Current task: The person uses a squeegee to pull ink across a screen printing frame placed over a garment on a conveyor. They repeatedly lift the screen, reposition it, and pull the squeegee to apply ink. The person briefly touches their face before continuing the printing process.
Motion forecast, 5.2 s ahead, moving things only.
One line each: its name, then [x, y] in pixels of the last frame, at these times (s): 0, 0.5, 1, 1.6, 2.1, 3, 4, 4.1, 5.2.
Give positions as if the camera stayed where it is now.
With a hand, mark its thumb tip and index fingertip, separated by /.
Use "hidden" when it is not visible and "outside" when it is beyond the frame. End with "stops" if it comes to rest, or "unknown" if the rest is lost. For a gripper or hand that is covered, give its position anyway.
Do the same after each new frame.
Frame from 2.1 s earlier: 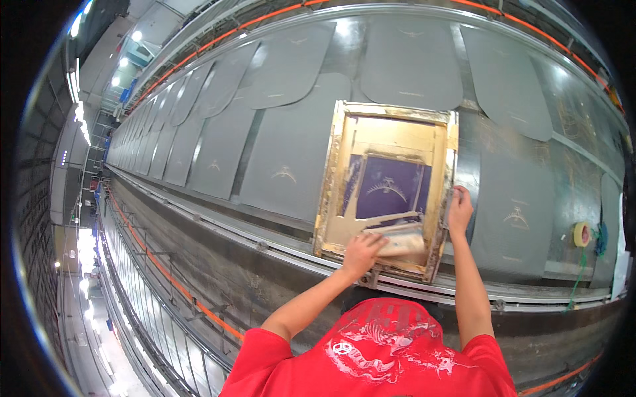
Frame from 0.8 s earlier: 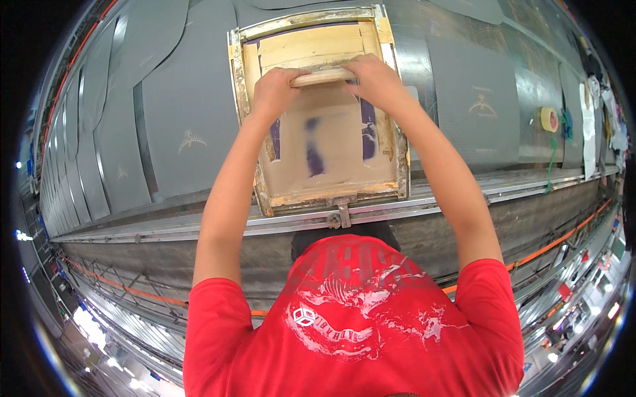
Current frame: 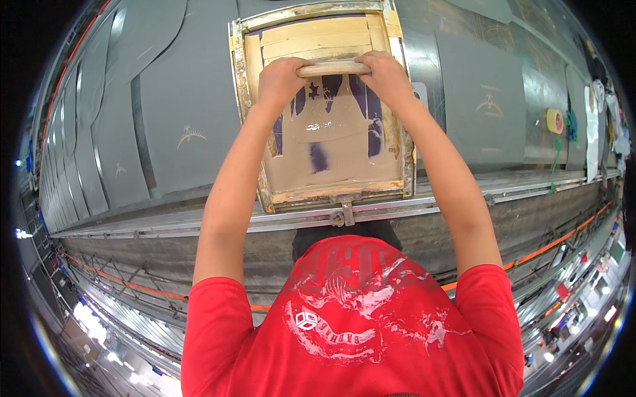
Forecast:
screen printing frame: [326, 107] [326, 107] [326, 107] [324, 106] [312, 104] [217, 130] [211, 131] stops
wooden squeegee: [331, 69] [334, 158] [335, 87] [336, 161] [335, 167] [232, 204] [218, 145] [214, 121] [221, 136]
left hand: [301, 82]/[310, 67] [302, 161]/[314, 145] [305, 94]/[313, 82] [308, 172]/[319, 155] [308, 182]/[316, 161] [213, 208]/[218, 194] [198, 152]/[202, 140] [196, 140]/[201, 127] [200, 144]/[207, 133]
right hand: [364, 80]/[358, 62] [368, 164]/[359, 144] [366, 96]/[362, 80] [399, 123]/[407, 107] [414, 71]/[411, 68] [292, 94]/[295, 92] [245, 148]/[236, 131] [243, 134]/[234, 118] [247, 145]/[239, 128]

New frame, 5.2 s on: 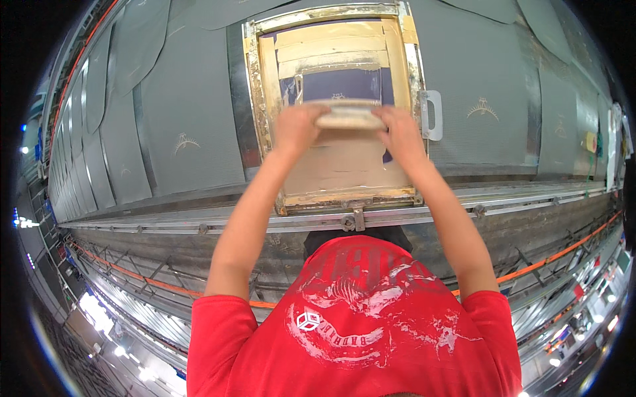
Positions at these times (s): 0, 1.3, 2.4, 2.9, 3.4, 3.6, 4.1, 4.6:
screen printing frame: [338, 107] [206, 132] [206, 134] [206, 134] [206, 134] [206, 134] [206, 134] [225, 124]
wooden squeegee: [348, 116] [218, 181] [209, 133] [201, 110] [216, 175] [205, 118] [216, 169] [221, 179]
left hand: [314, 121]/[327, 109] [206, 196]/[206, 179] [193, 145]/[198, 129] [187, 126]/[191, 110] [199, 177]/[203, 164] [188, 133]/[193, 117] [201, 175]/[205, 162] [207, 189]/[208, 173]
right hand: [379, 131]/[375, 111] [268, 103]/[272, 98] [231, 140]/[223, 122] [224, 114]/[217, 101] [239, 178]/[227, 161] [229, 121]/[223, 109] [240, 178]/[229, 160] [281, 93]/[289, 87]

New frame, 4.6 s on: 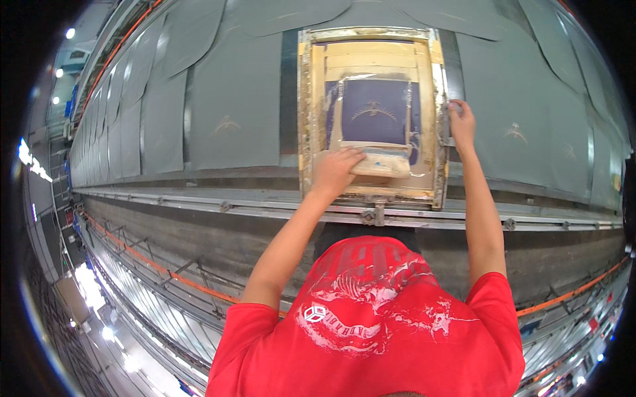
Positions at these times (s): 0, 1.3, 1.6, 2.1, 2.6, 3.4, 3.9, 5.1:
screen printing frame: [373, 115] [263, 122] [252, 121] [252, 121] [252, 121] [252, 121] [254, 117] [191, 132]
wooden squeegee: [377, 164] [250, 164] [246, 98] [244, 150] [250, 133] [252, 116] [249, 157] [182, 188]
left hand: [351, 171]/[363, 154] [233, 171]/[238, 158] [227, 113]/[235, 100] [228, 154]/[234, 141] [233, 139]/[239, 127] [234, 125]/[241, 114] [234, 166]/[238, 152] [175, 193]/[175, 182]
right hand: [451, 105]/[453, 102] [313, 106]/[319, 101] [258, 102]/[262, 88] [264, 156]/[260, 141] [271, 142]/[265, 125] [270, 127]/[268, 113] [309, 105]/[319, 97] [214, 113]/[221, 110]

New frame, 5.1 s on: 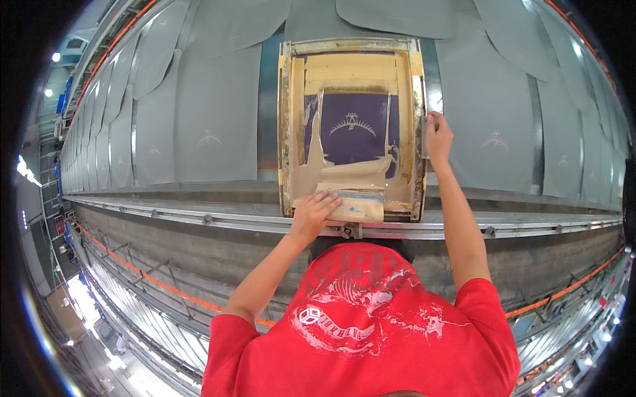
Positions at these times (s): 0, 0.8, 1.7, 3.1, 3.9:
screen printing frame: [352, 127] [352, 125] [352, 125] [351, 124] [241, 132]
wooden squeegee: [350, 207] [360, 127] [357, 168] [353, 176] [236, 184]
left hand: [328, 213]/[339, 197] [331, 135]/[342, 122] [328, 170]/[340, 157] [329, 187]/[340, 170] [222, 194]/[226, 181]
right hand: [430, 115]/[430, 113] [386, 141]/[384, 125] [381, 180]/[379, 163] [433, 106]/[435, 104] [300, 112]/[303, 109]

